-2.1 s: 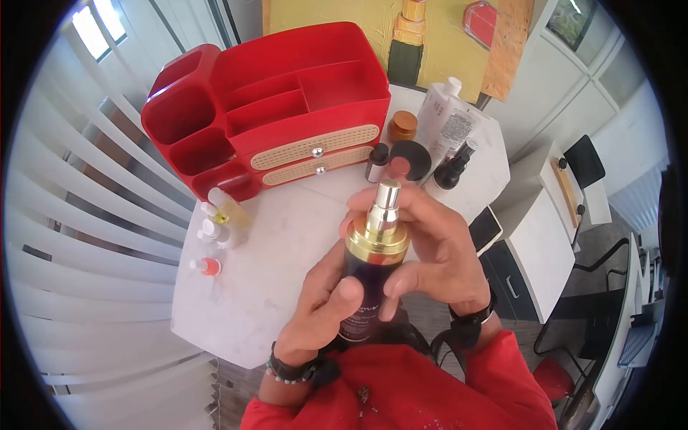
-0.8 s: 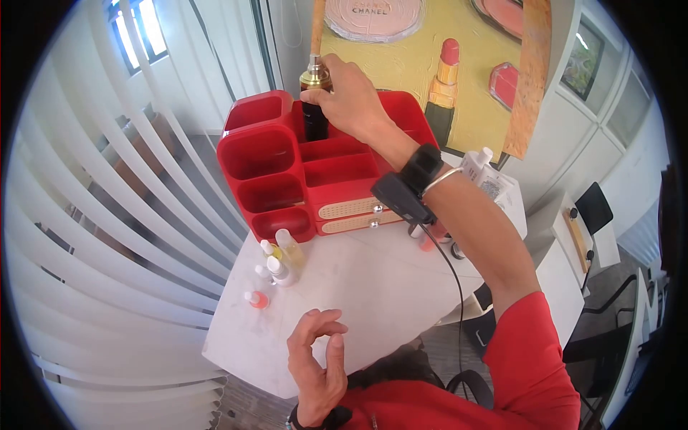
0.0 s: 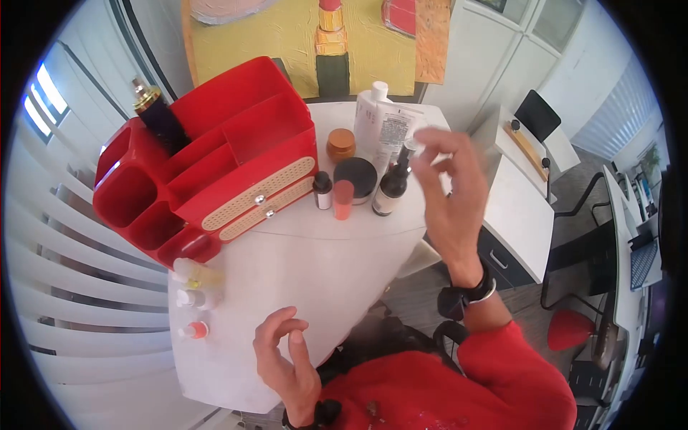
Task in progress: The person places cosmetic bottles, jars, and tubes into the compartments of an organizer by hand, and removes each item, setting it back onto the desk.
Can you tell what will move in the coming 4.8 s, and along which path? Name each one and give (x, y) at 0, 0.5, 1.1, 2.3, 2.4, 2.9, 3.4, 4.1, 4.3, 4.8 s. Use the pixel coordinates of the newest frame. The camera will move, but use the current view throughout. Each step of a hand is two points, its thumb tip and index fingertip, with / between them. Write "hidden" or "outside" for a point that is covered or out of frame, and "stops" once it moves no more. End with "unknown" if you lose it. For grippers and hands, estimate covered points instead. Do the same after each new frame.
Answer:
coral cylindrical bottle: (343, 199) (343, 199) hidden (292, 252) (246, 200) (172, 131) (172, 137) stops
left hand: (298, 331)/(283, 315) (335, 311)/(328, 294) (343, 277)/(338, 259) (276, 304)/(267, 280) (267, 316)/(256, 293) (245, 341)/(245, 328) (246, 336)/(250, 326) (270, 339)/(275, 331) (266, 336)/(270, 330) (296, 316)/(301, 310)
right hand: (417, 161)/(423, 139) (387, 187)/(406, 164) (354, 204)/(351, 180) (288, 244)/(277, 208) (246, 191)/(239, 153) (163, 129)/(161, 110) (167, 134)/(171, 120) (186, 133)/(180, 111) (280, 132)/(276, 110) (321, 196)/(317, 179)

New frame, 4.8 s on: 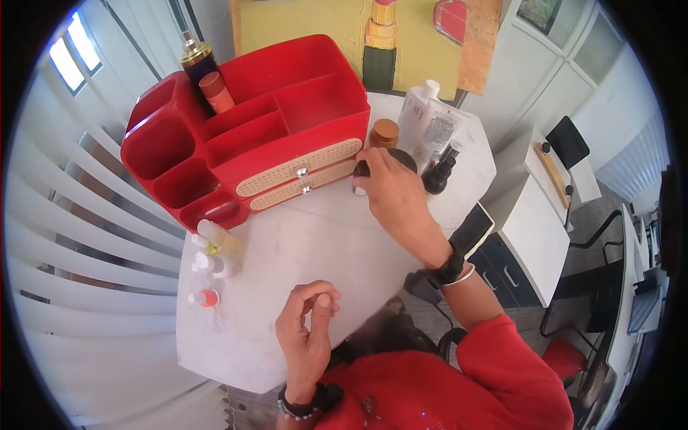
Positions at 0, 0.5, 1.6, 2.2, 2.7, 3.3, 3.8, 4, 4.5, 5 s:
small brown bottle with black cap and white label: (361, 178) (349, 239) (245, 54) (243, 84) stops
dark Sukin spray bottle: (437, 175) (437, 175) (437, 175) (437, 175) (437, 175) (432, 186) (436, 193) (434, 215) (374, 247) (358, 257)
left hand: (323, 294)/(329, 289) (349, 267)/(327, 236) (276, 300)/(274, 278) (258, 309)/(261, 297) (278, 316)/(282, 306) (335, 297)/(336, 287) (360, 288)/(360, 281) (377, 280)/(364, 249) (356, 288)/(346, 248) (319, 297)/(347, 255)
right hand: (364, 178)/(363, 161) (361, 211)/(364, 201) (246, 31)/(253, 26) (236, 72)/(239, 64) (312, 49)/(315, 27) (445, 168)/(456, 150) (446, 176)/(451, 166) (461, 182)/(462, 179) (422, 187)/(392, 184) (369, 233)/(354, 201)

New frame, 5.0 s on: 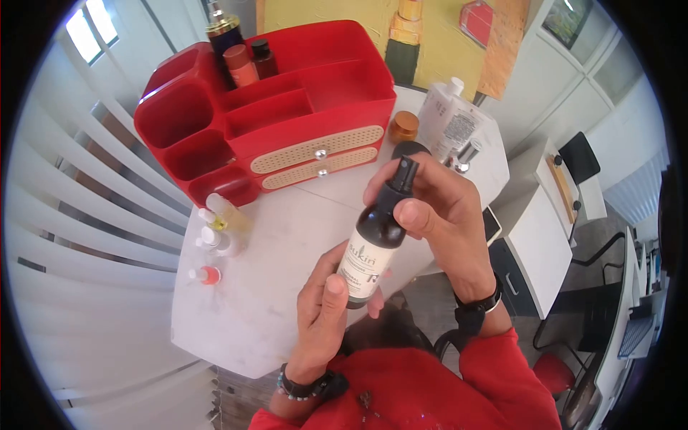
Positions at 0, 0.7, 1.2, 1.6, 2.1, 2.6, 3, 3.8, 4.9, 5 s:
dark Sukin spray bottle: (375, 241) outside (264, 34) stops
shiny silver bottle: (460, 161) hidden hidden hidden (466, 164) (473, 205) (405, 229) (334, 26) (291, 46) (291, 46)
left hand: (333, 278)/(362, 239) (311, 291)/(308, 257) (306, 293)/(309, 275) (332, 298)/(332, 285) (388, 284)/(388, 274) (432, 269)/(413, 215) (397, 267)/(380, 226) (327, 278)/(318, 244) (342, 282)/(338, 270) (358, 281)/(353, 267)
right hand: (395, 212)/(379, 181) outside (261, 16)/(275, 9) (376, 12)/outside (467, 157)/(479, 142) (500, 169)/(498, 160) (435, 180)/(424, 161) outside (468, 44)/(480, 34) (490, 77)/(501, 68)

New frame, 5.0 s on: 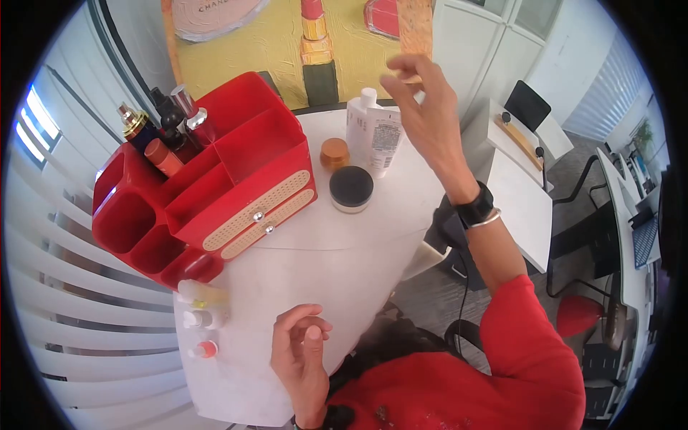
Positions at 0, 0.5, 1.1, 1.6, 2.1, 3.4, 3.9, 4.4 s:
white squeeze tube: (385, 138) (386, 139) (423, 163) (337, 251) (302, 200) (214, 91) stops
flat white lotion bottle: (360, 125) (360, 125) (360, 125) (360, 125) (360, 125) (360, 125) (365, 127) (384, 202)
left hand: (315, 323)/(311, 310) (333, 317)/(329, 305) (348, 311)/(338, 294) (351, 313)/(302, 280) (319, 317)/(259, 288) (297, 336)/(267, 313) (324, 324)/(301, 301) (376, 289)/(329, 248)
right hand: (385, 82)/(396, 67) (390, 127)/(400, 120) (434, 146)/(442, 141) (346, 220)/(347, 208) (314, 192)/(308, 162) (342, 41)/(352, 30) (360, 113)/(375, 93) (410, 153)/(413, 132)

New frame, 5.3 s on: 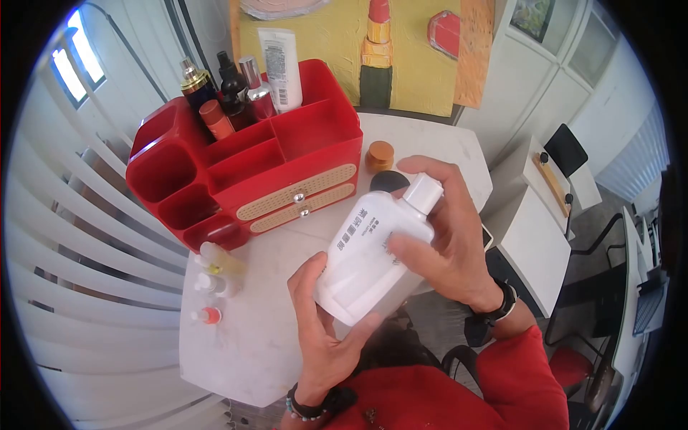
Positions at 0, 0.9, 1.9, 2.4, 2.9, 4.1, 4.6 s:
flat white lotion bottle: (374, 255) (308, 58) (301, 66) stops
clear flat bottle with white label: (224, 259) (224, 259) (224, 259) (218, 245) (242, 273) (211, 125) (213, 138)
left hand: (382, 314)/(316, 254) (329, 332)/(286, 290) (283, 342)/(264, 321) (271, 344)/(256, 328) (271, 321)/(217, 296) (250, 332)/(203, 316) (234, 338)/(196, 324)
right hand: (388, 246)/(400, 171) (304, 29)/outside (231, 251)/(213, 225) (217, 247)/(215, 232) (256, 249)/(246, 236) (227, 101)/(219, 84) (199, 135)/(182, 119)

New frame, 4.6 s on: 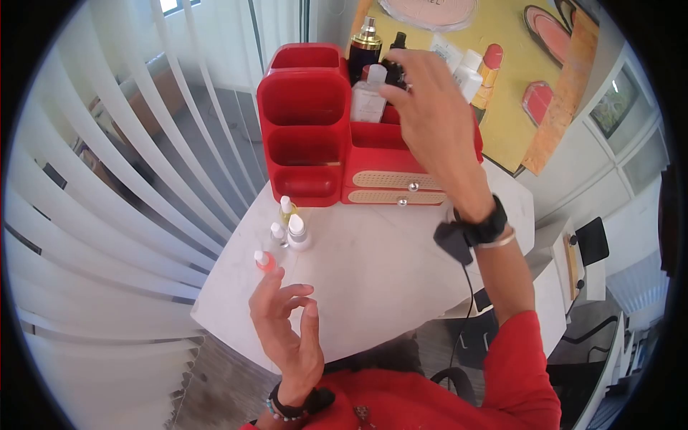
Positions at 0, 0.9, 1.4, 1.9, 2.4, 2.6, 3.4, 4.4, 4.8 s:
white dropper bottle with silver collar: hidden (329, 249) (361, 274) (447, 137) (406, 107) (410, 102) stops
coral nail polish with white cap: (265, 261) (265, 261) (265, 261) (265, 261) (265, 261) (265, 261) (296, 270) (380, 250) (390, 122)
left hand: (312, 302)/(276, 274) (326, 285)/(293, 257) (366, 297)/(337, 264) (368, 280)/(340, 251) (242, 296)/(223, 276) (232, 292)/(217, 274) (306, 287)/(280, 260) (364, 275)/(349, 256) (299, 252)/(278, 213)
right hand: (389, 90)/(386, 66) (347, 232)/(351, 208) (389, 256)/(390, 232) (473, 135)/(481, 115) (408, 96)/(413, 77) (393, 137)/(399, 112) (311, 259)/(308, 248) (399, 233)/(395, 232) (395, 108)/(404, 107)

